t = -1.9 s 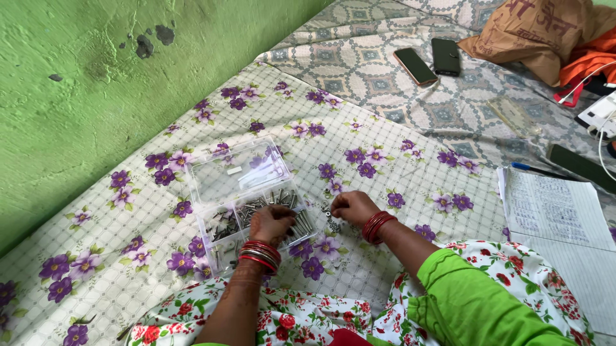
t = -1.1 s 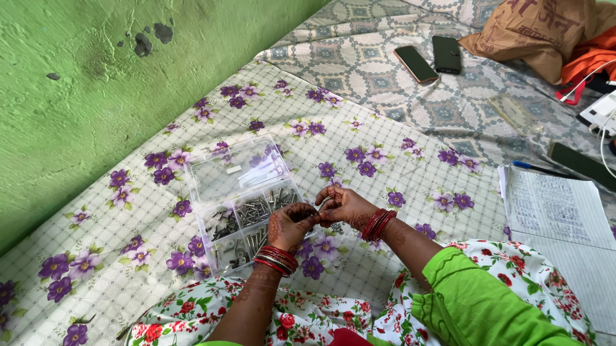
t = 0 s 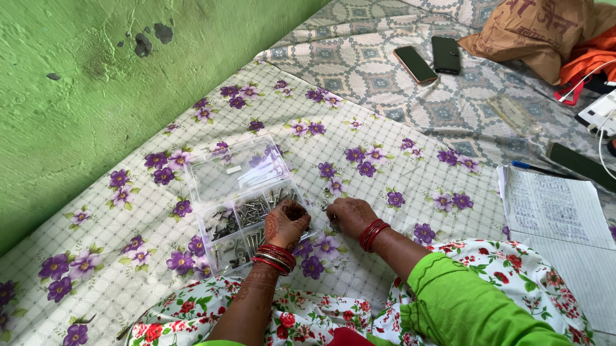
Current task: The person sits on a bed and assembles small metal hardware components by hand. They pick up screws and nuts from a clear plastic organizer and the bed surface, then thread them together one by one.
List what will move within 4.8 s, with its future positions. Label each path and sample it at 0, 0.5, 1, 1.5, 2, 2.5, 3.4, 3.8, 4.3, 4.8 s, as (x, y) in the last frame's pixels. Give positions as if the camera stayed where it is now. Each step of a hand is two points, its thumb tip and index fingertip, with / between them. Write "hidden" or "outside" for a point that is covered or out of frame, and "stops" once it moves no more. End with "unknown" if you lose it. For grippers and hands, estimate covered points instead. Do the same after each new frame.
small metal screw: (309, 215) (312, 218) (313, 216) (320, 222) hidden hidden hidden hidden hidden hidden
left hand: (309, 216)/(302, 214) (312, 220)/(309, 217) (314, 220)/(311, 216) (327, 229)/(325, 221) (314, 224)/(314, 220) (253, 206)/(252, 204) (223, 207)/(221, 200) (241, 205)/(239, 198) (247, 206)/(246, 199) (249, 208)/(248, 200)
right hand: (334, 219)/(333, 218) (325, 215)/(325, 211) (318, 218)/(319, 207) (324, 228)/(320, 216) (326, 229)/(324, 224) (339, 197)/(340, 195) (356, 200)/(352, 200) (363, 204)/(359, 202) (352, 205)/(346, 202) (347, 212)/(345, 210)

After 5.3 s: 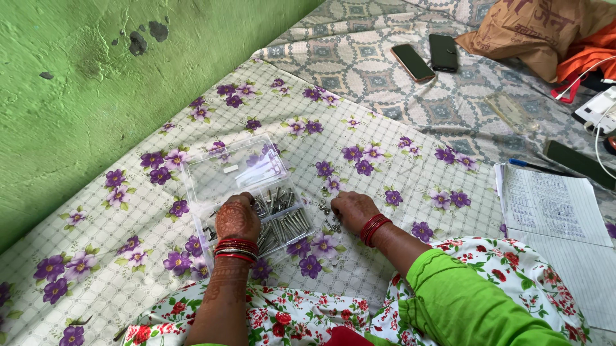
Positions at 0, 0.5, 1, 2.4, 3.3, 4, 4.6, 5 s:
small metal screw: hidden hidden (269, 205) (323, 239) hidden hidden hidden hidden
small metal nut: hidden hidden (350, 214) (327, 237) hidden hidden hidden hidden
left hand: (250, 209)/(251, 200) (263, 205)/(261, 201) (267, 207)/(265, 205) (322, 245)/(321, 241) (246, 226)/(244, 225) (207, 231)/(207, 229) (211, 251)/(216, 248) (213, 249)/(218, 245)
right hand: (341, 211)/(338, 214) (341, 199)/(339, 197) (354, 214)/(350, 212) (328, 236)/(332, 225) (331, 221)/(328, 216) (370, 197)/(365, 191) (355, 215)/(350, 213) (354, 222)/(349, 221)

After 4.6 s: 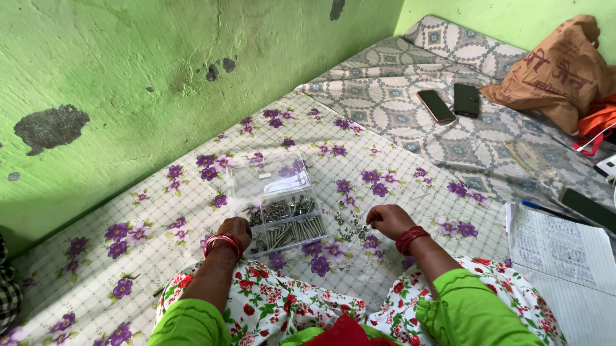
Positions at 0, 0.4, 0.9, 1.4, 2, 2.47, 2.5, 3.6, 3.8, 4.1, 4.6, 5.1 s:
small metal screw: hidden hidden hidden hidden (306, 234) (303, 237) (303, 237) (305, 234) (305, 234) (311, 248) hidden hidden
small metal nut: hidden hidden hidden hidden (310, 235) (307, 240) (307, 240) (309, 234) (308, 234) (313, 250) hidden hidden
left hand: (246, 237)/(250, 235) (249, 234)/(253, 233) (249, 236)/(254, 233) (273, 225)/(273, 221) (304, 239)/(302, 235) (303, 236)/(303, 237) (303, 236)/(303, 237) (304, 234)/(304, 239) (304, 234)/(305, 240) (310, 251)/(309, 254) (251, 222)/(248, 221) (247, 230)/(246, 230)
right hand: (373, 223)/(368, 221) (371, 231)/(367, 230) (368, 242)/(363, 239) (357, 236)/(356, 234) (311, 235)/(312, 233) (310, 237)/(309, 232) (309, 239)/(309, 232) (307, 239)/(311, 231) (308, 239)/(311, 231) (312, 255)/(317, 248) (337, 228)/(336, 225) (371, 208)/(369, 207)

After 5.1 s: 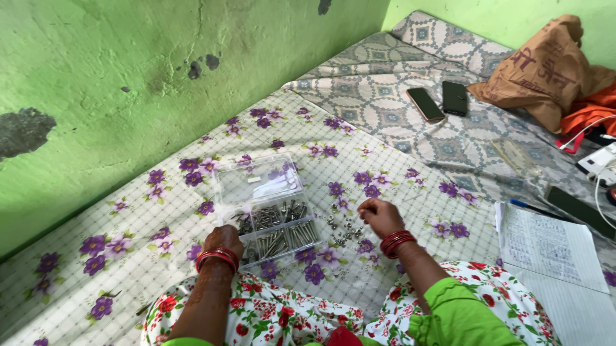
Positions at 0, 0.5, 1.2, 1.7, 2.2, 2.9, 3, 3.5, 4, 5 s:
left hand: (234, 241)/(233, 240) (249, 240)/(243, 240) (311, 225)/(313, 232) (305, 226)/(309, 233) (308, 230)/(310, 232) (313, 230)/(313, 233) (314, 230)/(314, 233) (310, 228)/(312, 232) (308, 227)/(310, 229) (315, 234)/(311, 237)
right hand: (362, 212)/(360, 212) (352, 234)/(352, 230) (327, 223)/(329, 215) (314, 229)/(315, 225) (317, 229)/(319, 214) (316, 231)/(317, 215) (317, 231)/(319, 218) (315, 228)/(321, 226) (318, 227)/(317, 222) (315, 233)/(319, 226)

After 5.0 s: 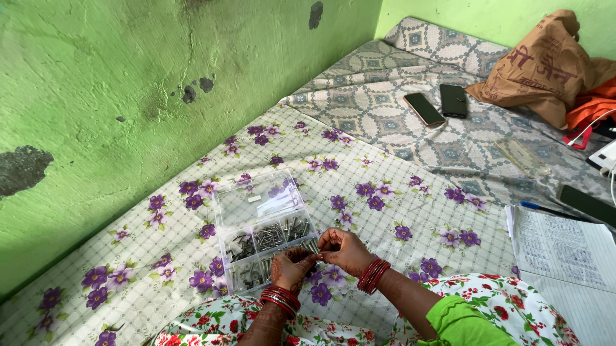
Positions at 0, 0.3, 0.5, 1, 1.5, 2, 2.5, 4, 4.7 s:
left hand: (318, 257)/(314, 259) (305, 255)/(305, 251) (264, 250)/(267, 247) (248, 252)/(249, 255) (255, 256)/(256, 253) (281, 255)/(285, 247) (284, 254)/(288, 248) (296, 255)/(297, 246) (308, 250)/(306, 251)
right hand: (317, 256)/(321, 248) (318, 261)/(319, 251) (332, 244)/(331, 239) (373, 208)/(373, 205) (358, 243)/(356, 241) (351, 252)/(347, 245) (359, 233)/(336, 214) (343, 227)/(341, 229) (310, 252)/(310, 245)

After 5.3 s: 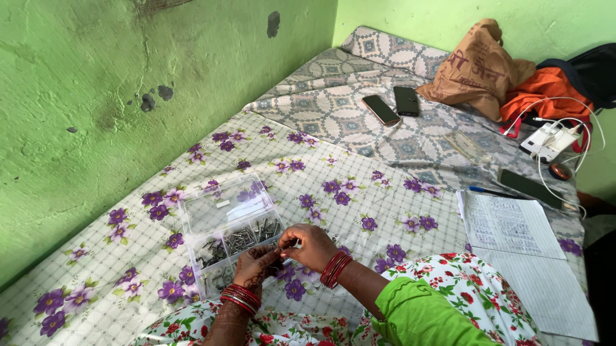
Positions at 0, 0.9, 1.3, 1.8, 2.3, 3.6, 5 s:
small metal screw: (278, 252) (281, 257) (282, 255) (285, 256) (288, 262) hidden hidden
small metal nut: (281, 251) (286, 256) (287, 254) (289, 255) (291, 261) hidden hidden
left hand: (277, 249)/(280, 254) (278, 257)/(280, 260) (280, 257)/(282, 256) (281, 257)/(284, 258) (289, 263)/(289, 261) (204, 269)/(203, 270) (275, 259)/(276, 258)
right hand: (281, 255)/(282, 245) (284, 262)/(282, 251) (284, 261)/(285, 249) (289, 259)/(286, 249) (288, 266)/(293, 256) (327, 219)/(326, 215) (321, 230)/(319, 233)

